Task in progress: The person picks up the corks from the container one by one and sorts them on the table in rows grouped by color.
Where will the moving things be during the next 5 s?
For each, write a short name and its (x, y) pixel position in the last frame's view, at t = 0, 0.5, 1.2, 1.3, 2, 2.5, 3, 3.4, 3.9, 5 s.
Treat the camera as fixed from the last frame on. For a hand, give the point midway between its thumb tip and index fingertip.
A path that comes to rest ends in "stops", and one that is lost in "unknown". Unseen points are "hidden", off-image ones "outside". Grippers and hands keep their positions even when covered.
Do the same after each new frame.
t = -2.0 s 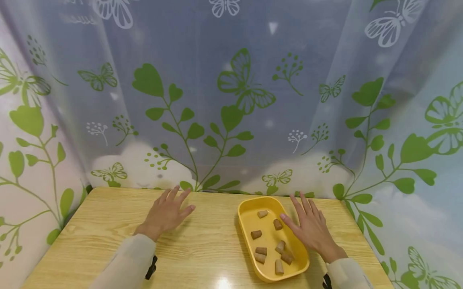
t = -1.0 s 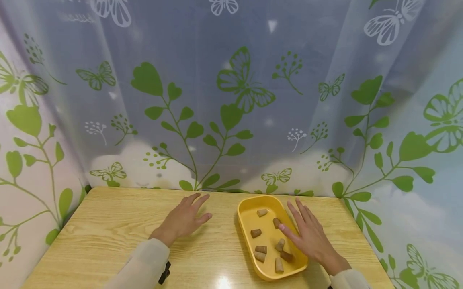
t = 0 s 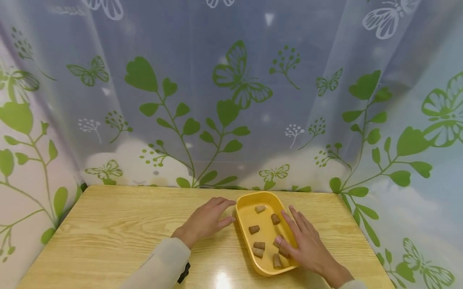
dark brown cork: (254, 230) (254, 230) (254, 230) (254, 230) (255, 228) (257, 227) (259, 227) (266, 226) (262, 222) (216, 218)
left hand: (235, 208) (244, 211) (255, 217) (258, 218) (260, 223) (259, 226) (259, 226) (267, 224) (263, 219) (218, 214)
right hand: (277, 219) (274, 224) (273, 230) (273, 231) (279, 236) stops

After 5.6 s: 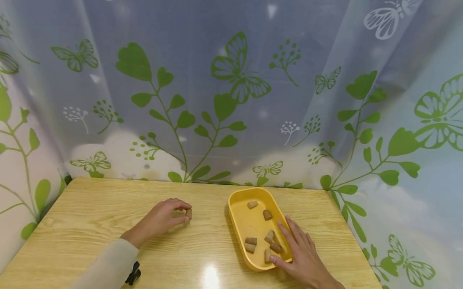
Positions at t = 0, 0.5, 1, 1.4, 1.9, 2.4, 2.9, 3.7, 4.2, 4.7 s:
dark brown cork: (189, 214) (174, 211) (159, 213) (153, 215) (147, 216) stops
left hand: (193, 209) (178, 207) (165, 209) (160, 209) (154, 211) stops

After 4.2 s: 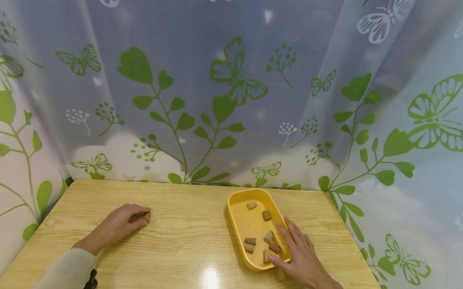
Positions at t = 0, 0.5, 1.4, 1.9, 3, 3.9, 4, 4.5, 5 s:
left hand: (155, 212) (155, 212) (159, 208) (167, 208) (203, 217) (226, 216) (228, 216) (242, 219) (252, 225)

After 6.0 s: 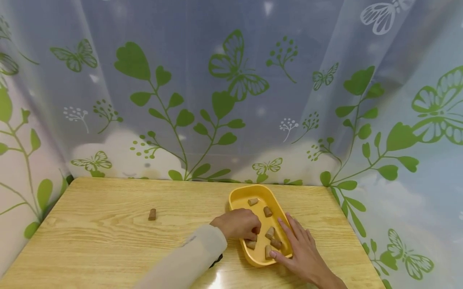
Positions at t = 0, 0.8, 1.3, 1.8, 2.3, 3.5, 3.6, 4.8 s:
dark brown cork: (253, 237) (261, 227) (250, 216) (232, 213) (210, 212) (167, 211) stops
left hand: (255, 234) (263, 226) (253, 216) (234, 212) (213, 210) (172, 209) stops

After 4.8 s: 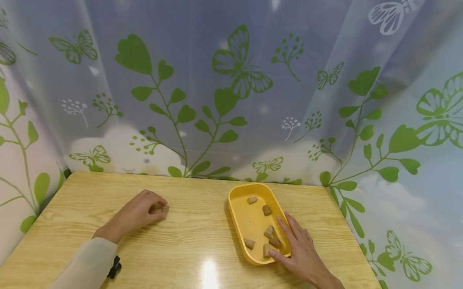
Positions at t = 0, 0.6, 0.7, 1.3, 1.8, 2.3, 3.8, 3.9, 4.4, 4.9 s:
left hand: (170, 206) (168, 206) (168, 206) (168, 206) (169, 207) (170, 207) (184, 205) (187, 205) (205, 205) (224, 209)

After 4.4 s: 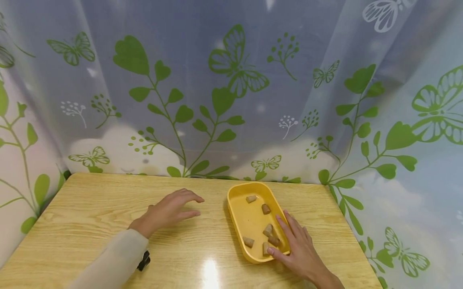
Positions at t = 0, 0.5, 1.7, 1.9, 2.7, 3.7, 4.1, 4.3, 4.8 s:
light tan cork: (248, 242) (248, 242) (248, 242) (248, 242) (250, 241) (253, 226) (245, 217) (237, 214) (215, 207)
left hand: (204, 204) (222, 208) (253, 228) (253, 230) (251, 238) (255, 223) (247, 214) (238, 210) (217, 204)

